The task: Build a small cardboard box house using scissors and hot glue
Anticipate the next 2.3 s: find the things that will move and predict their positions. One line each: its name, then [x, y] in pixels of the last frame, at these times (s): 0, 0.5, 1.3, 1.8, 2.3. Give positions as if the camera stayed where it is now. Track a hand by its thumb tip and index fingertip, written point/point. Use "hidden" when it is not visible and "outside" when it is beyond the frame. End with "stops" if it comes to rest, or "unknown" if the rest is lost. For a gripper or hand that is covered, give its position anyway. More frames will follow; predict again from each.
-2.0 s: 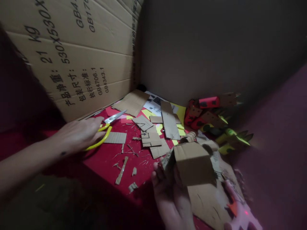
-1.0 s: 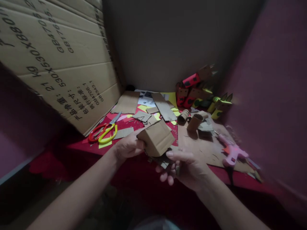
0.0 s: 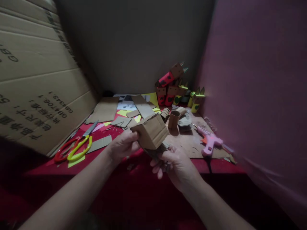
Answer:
small cardboard house: [151, 134] [150, 124] [145, 122] [140, 115] [137, 118]
pink hot glue gun: [210, 141] [210, 141] [209, 139] [222, 138] hidden
left hand: [141, 132]/[155, 128] [139, 119]/[155, 118] [134, 116]/[148, 112] [128, 111]/[144, 107] [124, 113]/[143, 109]
right hand: [155, 155]/[153, 152] [154, 143]/[153, 141] [207, 144]/[218, 139] [213, 148]/[213, 147] unknown

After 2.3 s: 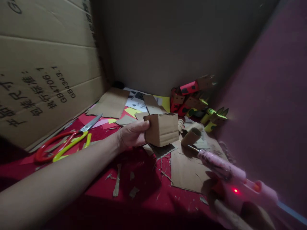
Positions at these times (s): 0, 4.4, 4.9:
small cardboard house: [161, 131] [165, 134] [166, 136]
left hand: [149, 122]/[167, 120] [157, 115]/[174, 128] [159, 117]/[176, 129]

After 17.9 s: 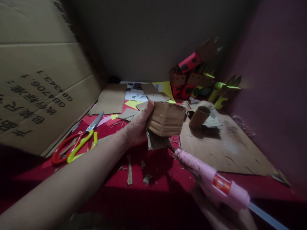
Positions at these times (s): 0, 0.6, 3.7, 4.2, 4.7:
pink hot glue gun: [212, 179] [212, 179] [223, 179] [221, 179] [219, 179]
right hand: [202, 187]/[196, 168] [202, 189]/[197, 169] [203, 207]/[204, 187] unknown

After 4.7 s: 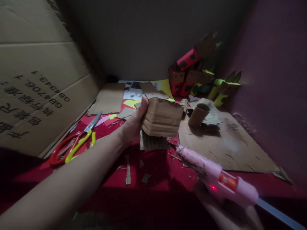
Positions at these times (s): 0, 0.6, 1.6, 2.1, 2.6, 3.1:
pink hot glue gun: [218, 177] [214, 173] [211, 167] [210, 164] [208, 162] [207, 160]
right hand: [198, 194]/[194, 174] [196, 183]/[194, 161] unknown

